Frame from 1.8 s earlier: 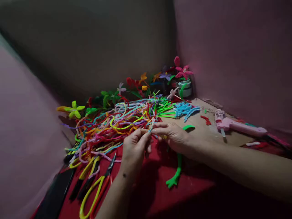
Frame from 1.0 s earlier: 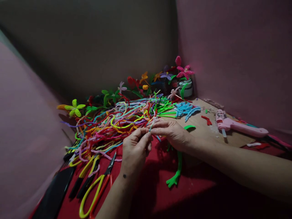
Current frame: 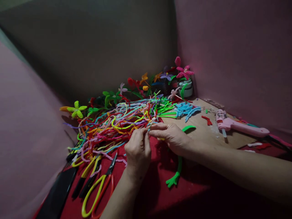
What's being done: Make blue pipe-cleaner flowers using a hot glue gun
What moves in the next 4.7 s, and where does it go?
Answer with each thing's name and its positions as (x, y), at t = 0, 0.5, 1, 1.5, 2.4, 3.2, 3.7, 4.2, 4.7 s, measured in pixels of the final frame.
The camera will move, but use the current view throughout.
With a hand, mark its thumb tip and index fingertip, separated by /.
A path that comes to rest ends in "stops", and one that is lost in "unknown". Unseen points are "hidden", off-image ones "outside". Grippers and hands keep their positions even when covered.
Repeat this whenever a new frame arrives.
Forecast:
thin wire flower stem: (149, 131) (151, 131) (152, 132) (149, 131) (151, 132) (150, 132) (150, 132) (149, 137) (147, 144)
left hand: (148, 134)/(151, 132) (152, 133)/(150, 135) (151, 136)/(152, 133) (150, 133)/(152, 136) (151, 134)/(153, 141) (149, 135)/(153, 133) (152, 132)/(152, 137) (152, 131)/(148, 130) (151, 133)/(150, 138)
right hand: (150, 134)/(148, 130) (152, 135)/(149, 130) (152, 131)/(155, 128) (152, 133)/(149, 131) (153, 134)/(152, 132) (152, 132)/(150, 131) (152, 132)/(150, 132) (151, 133)/(150, 133) (147, 140)/(148, 145)

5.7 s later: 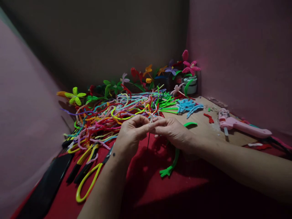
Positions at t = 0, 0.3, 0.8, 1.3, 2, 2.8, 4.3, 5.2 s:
scissors with yellow and orange handles: (95, 175) (95, 175) (95, 175) (95, 175) (95, 175) (95, 175) (93, 181) (139, 161)
thin wire flower stem: (149, 133) (150, 135) (151, 131) (151, 132) (151, 124) (149, 127) (147, 142) (153, 132)
left hand: (155, 125)/(150, 127) (152, 124)/(149, 128) (151, 120)/(153, 125) (158, 126)/(153, 130) (153, 123)/(153, 126) (156, 124)/(152, 128) (98, 184)/(95, 175) (151, 162)/(152, 175)
right hand: (150, 131)/(149, 133) (150, 130)/(147, 132) (150, 131)/(151, 133) (154, 121)/(153, 125) (153, 123)/(153, 126) (153, 122)/(155, 127) (153, 123)/(155, 131) (153, 122)/(154, 129)

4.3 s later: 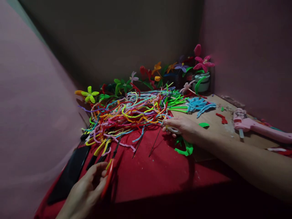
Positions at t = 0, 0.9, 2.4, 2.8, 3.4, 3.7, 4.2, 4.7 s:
scissors with yellow and orange handles: (109, 170) (150, 158) hidden hidden (111, 161) stops
thin wire flower stem: (156, 139) (161, 130) (156, 141) (156, 141) (161, 121) (161, 121) (160, 122) (163, 130)
left hand: (112, 174)/(109, 166) (160, 159)/(161, 170) unknown
right hand: (162, 121)/(164, 129) (162, 121)/(163, 128) (164, 122)/(164, 127) (162, 122)/(160, 128) (165, 114)/(163, 129) (163, 116)/(165, 131) (163, 118)/(166, 129) (173, 121)/(166, 128)

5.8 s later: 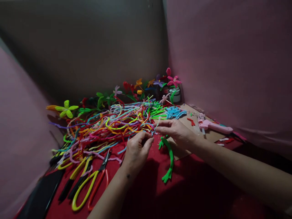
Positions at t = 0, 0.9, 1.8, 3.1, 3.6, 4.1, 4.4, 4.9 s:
thin wire flower stem: (153, 134) (151, 136) (150, 139) (141, 139) (140, 131) (138, 132) (138, 134) (145, 120)
bunch of green pipe-cleaner leaves: (171, 157) (171, 157) (171, 157) (171, 157) (172, 157) (165, 145) (162, 136) (162, 136)
left hand: (152, 138)/(152, 141) (152, 140)/(152, 143) (152, 140)/(153, 143) (142, 133)/(145, 134) (143, 132)/(146, 133) (141, 132)/(143, 132) (141, 129)/(142, 129) (150, 121)/(148, 121)
right hand: (156, 130)/(155, 130) (155, 135)/(156, 136) (150, 132)/(153, 132) (151, 116)/(148, 118) (167, 143)/(166, 140) (158, 130)/(156, 129) (155, 120)/(152, 119) (172, 108)/(166, 107)

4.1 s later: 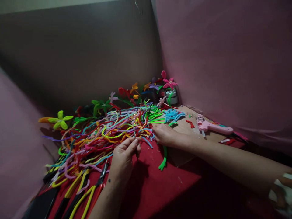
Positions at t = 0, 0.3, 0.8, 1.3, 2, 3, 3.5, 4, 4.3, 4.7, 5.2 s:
thin wire flower stem: (136, 141) (136, 143) (143, 126) (142, 128) (137, 144) (141, 135) (141, 132) (132, 134) (121, 132) (122, 131) (124, 130)
blue pipe-cleaner petal: hidden hidden hidden hidden (139, 126) (151, 126) (152, 125) (141, 121) (128, 120) (130, 121) (132, 122)
pink hot glue gun: (209, 126) (209, 126) (209, 126) (209, 126) (209, 126) (209, 126) (204, 123) (186, 100) (158, 105) (158, 118) (158, 120)
bunch of green pipe-cleaner leaves: (165, 152) (160, 143) stops
left hand: (139, 140)/(141, 140) (139, 138)/(139, 137) (148, 127)/(146, 127) (147, 132)/(146, 132) (137, 126)/(138, 129) (152, 134)/(150, 136) (153, 133)/(150, 135) (141, 129)/(141, 129) (131, 127)/(130, 128) (133, 128)/(131, 129) (135, 128)/(134, 130)
right hand: (157, 135)/(155, 135) (153, 125)/(150, 124) (169, 112)/(164, 111) (167, 110)/(165, 110) (155, 128)/(154, 125) (155, 132)/(155, 131) (210, 128)/(205, 119) (184, 107)/(182, 108) (157, 110)/(154, 114) (158, 125)/(157, 129) (156, 127)/(158, 132)

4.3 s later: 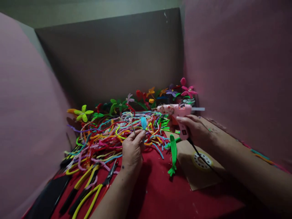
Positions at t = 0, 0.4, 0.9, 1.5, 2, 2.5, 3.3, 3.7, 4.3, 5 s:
blue pipe-cleaner petal: (144, 123) (145, 125) (147, 126) stops
pink hot glue gun: (179, 113) (176, 127) (175, 130) (176, 130) (175, 131) stops
left hand: (146, 131)/(144, 132) (147, 133)/(145, 133) (149, 134)/(148, 135) stops
right hand: (177, 119)/(172, 122) (175, 135)/(173, 139) (173, 137)/(173, 142) (173, 136)/(177, 144) (171, 137)/(165, 139) (170, 137)/(160, 130) stops

